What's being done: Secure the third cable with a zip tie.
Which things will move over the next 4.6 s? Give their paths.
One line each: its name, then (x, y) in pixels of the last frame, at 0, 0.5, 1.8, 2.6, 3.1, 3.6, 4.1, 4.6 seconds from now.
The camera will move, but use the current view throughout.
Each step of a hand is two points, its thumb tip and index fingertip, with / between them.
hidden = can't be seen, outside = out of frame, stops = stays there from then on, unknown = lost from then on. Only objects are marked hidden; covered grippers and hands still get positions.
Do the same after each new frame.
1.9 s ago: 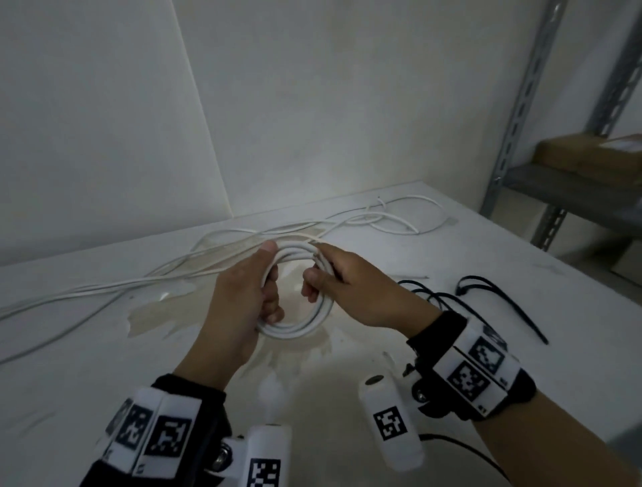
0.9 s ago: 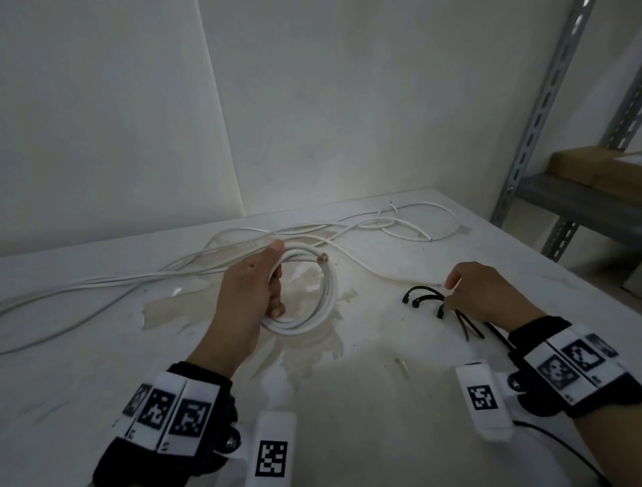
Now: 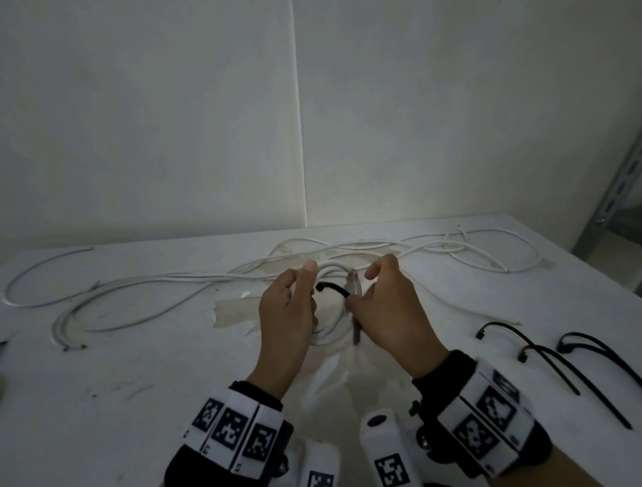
white cable: (329, 304) (327, 312) (315, 317) (320, 316) (322, 330) (314, 328) (328, 321) (295, 297)
black zip tie: (350, 299) (338, 308) (302, 287) (307, 270) (314, 280) (308, 258) (317, 229) (259, 212)
left hand: (310, 261)/(313, 293) (310, 266)/(327, 275) (296, 257)/(312, 275) (310, 261)/(321, 287) (319, 275)/(329, 282) (312, 268)/(321, 280) (327, 265)/(336, 270) (279, 242)/(289, 256)
right hand: (345, 294)/(362, 274) (330, 290)/(351, 289) (308, 291)/(314, 305) (314, 275)/(319, 285) (314, 258)/(313, 279) (300, 251)/(309, 260) (314, 212)/(320, 224) (309, 245)/(289, 262)

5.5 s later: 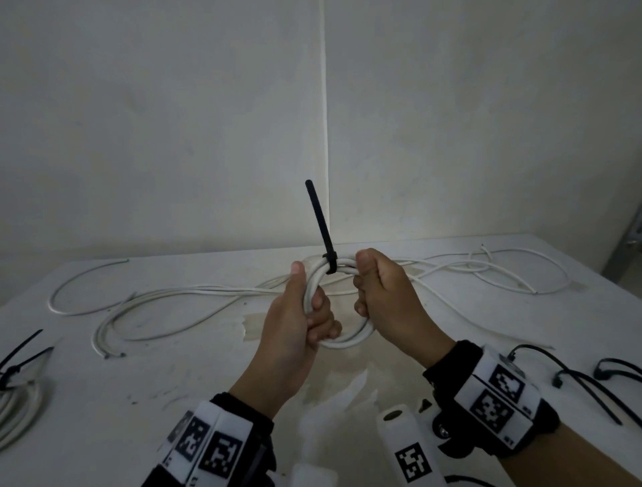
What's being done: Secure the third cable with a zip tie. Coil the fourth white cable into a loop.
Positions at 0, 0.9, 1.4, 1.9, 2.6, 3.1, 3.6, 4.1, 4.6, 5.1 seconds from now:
white cable: (338, 302) (306, 304) (277, 310) (221, 337) (61, 397) (37, 411) (12, 414) stops
black zip tie: (323, 229) (299, 229) (265, 238) (203, 265) (52, 332) (48, 349) (44, 343) stops
white cable: (281, 291) (281, 291) (281, 291) (281, 291) (281, 291) (281, 291) (281, 291) (281, 291) (221, 270) (260, 234)
left hand: (297, 260)/(316, 305) (292, 262)/(295, 275) (260, 271)/(271, 278) (197, 293)/(207, 303) (45, 355)/(49, 369) (26, 368)/(22, 369) (86, 341)/(83, 334) (170, 320)/(166, 316) (223, 297)/(225, 275) (188, 274)/(182, 286)
right hand: (355, 249)/(351, 276) (317, 264)/(304, 259) (284, 270)/(280, 270) (230, 293)/(225, 279) (200, 328)/(219, 302) (197, 333)/(218, 308) (230, 332)/(248, 303) (251, 304)/(257, 287) (232, 285)/(237, 287) (290, 239)/(294, 242)

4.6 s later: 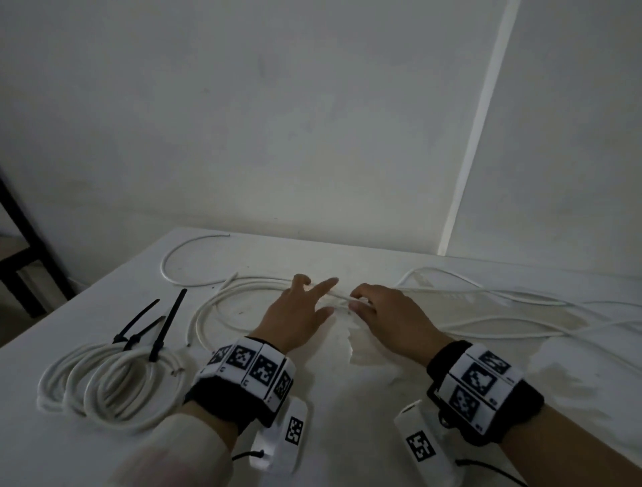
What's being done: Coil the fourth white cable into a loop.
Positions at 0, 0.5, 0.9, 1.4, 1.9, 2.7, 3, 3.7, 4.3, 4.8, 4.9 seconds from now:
white cable: (376, 302) (428, 265) (465, 279) (422, 279) (434, 309) (422, 333) (440, 336) (456, 328) (462, 344) (446, 316) (445, 322)
left hand: (331, 304)/(334, 278) (297, 272)/(288, 281) (290, 276)/(288, 293) (332, 244)/(351, 246) (394, 272)/(405, 282) (414, 277)/(427, 306) (421, 279)/(435, 301) (385, 276)/(407, 301) (452, 323)/(441, 327) (424, 298)/(410, 323) (433, 307)/(415, 321)
right hand: (349, 297)/(349, 298) (433, 258)/(432, 261) (490, 277)/(483, 278) (471, 315)/(460, 303) (426, 309)/(423, 318) (442, 272)/(423, 290) (444, 281)/(442, 309) (478, 282)/(480, 303) (493, 285)/(493, 306) (485, 288)/(490, 304) (484, 287)/(484, 302)

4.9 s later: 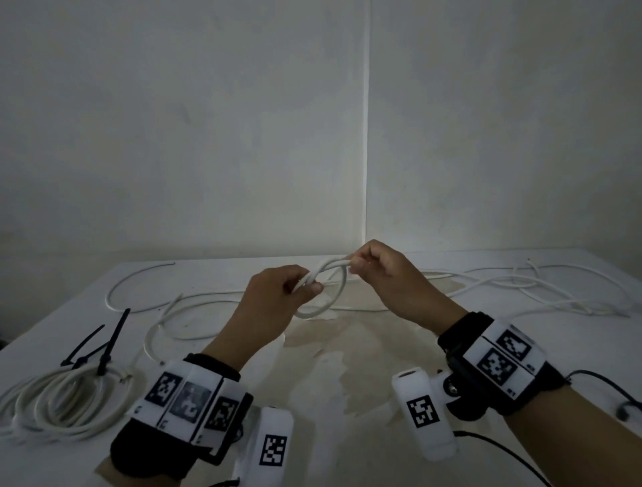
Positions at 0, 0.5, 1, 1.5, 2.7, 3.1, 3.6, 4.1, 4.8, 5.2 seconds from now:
white cable: (323, 285) (332, 291) (344, 295) (338, 293) (279, 276) (304, 283) (332, 298) (331, 291) (306, 268) (259, 249)
left hand: (319, 278)/(309, 291) (316, 273)/(314, 282) (328, 283)/(314, 301) (310, 265)/(315, 295) (251, 246)/(253, 269) (289, 255)/(293, 284) (318, 262)/(323, 289) (312, 253)/(311, 277) (273, 233)/(283, 256) (221, 216)/(232, 236)
right hand: (349, 258)/(350, 268) (348, 251)/(354, 264) (354, 254)/(359, 268) (349, 253)/(356, 264) (326, 312)/(329, 310) (298, 294)/(297, 298) (317, 267)/(326, 267) (346, 252)/(333, 272) (354, 270)/(344, 236) (350, 319)/(331, 298)

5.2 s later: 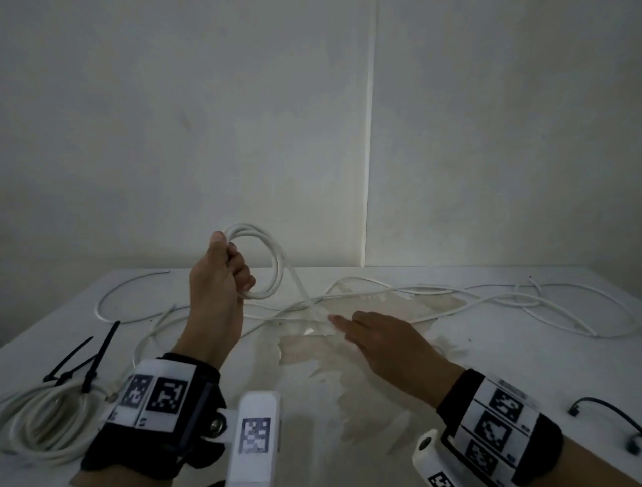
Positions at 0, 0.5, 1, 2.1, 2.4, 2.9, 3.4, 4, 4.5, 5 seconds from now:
white cable: (257, 264) (309, 290) (345, 328) (355, 332) (347, 323) (346, 321) (348, 326) (352, 317) (350, 314) (339, 301)
left hand: (218, 230)/(229, 251) (291, 261)/(304, 291) (327, 283)/(335, 315) (336, 288)/(339, 317) (333, 277)/(325, 308) (334, 283)/(331, 311) (339, 284)/(333, 315) (335, 280)/(335, 314) (331, 275)/(326, 306) (313, 262)/(310, 295)
right hand: (349, 338)/(330, 316) (310, 322)/(309, 322) (346, 278)/(344, 281) (350, 280)/(341, 301) (358, 280)/(354, 303) (359, 287)/(346, 292) (356, 291)/(343, 296) (357, 304)/(345, 290) (364, 280)/(354, 302) (364, 286)/(351, 283)

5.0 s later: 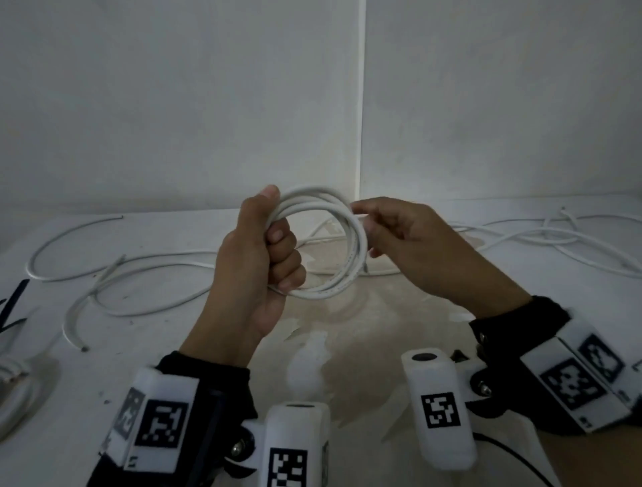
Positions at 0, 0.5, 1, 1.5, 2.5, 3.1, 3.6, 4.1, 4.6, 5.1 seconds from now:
white cable: (316, 243) (336, 246) (333, 248) (336, 252) (331, 253) (341, 266) (343, 267) (343, 252) (339, 254) (343, 264)
left hand: (274, 186)/(268, 235) (283, 192)/(287, 243) (285, 198)/(286, 246) (290, 195)/(291, 244) (280, 198)/(297, 239) (327, 207)/(318, 246) (308, 224)/(339, 255) (313, 197)/(317, 240) (310, 206)/(338, 233) (320, 203)/(330, 250)
right hand: (353, 221)/(335, 218) (374, 201)/(367, 212) (336, 218)/(327, 196) (349, 194)/(324, 214) (335, 219)/(325, 223) (342, 215)/(327, 221) (344, 216)/(333, 223) (355, 203)/(326, 201) (352, 207)/(328, 210) (346, 210)/(329, 211)

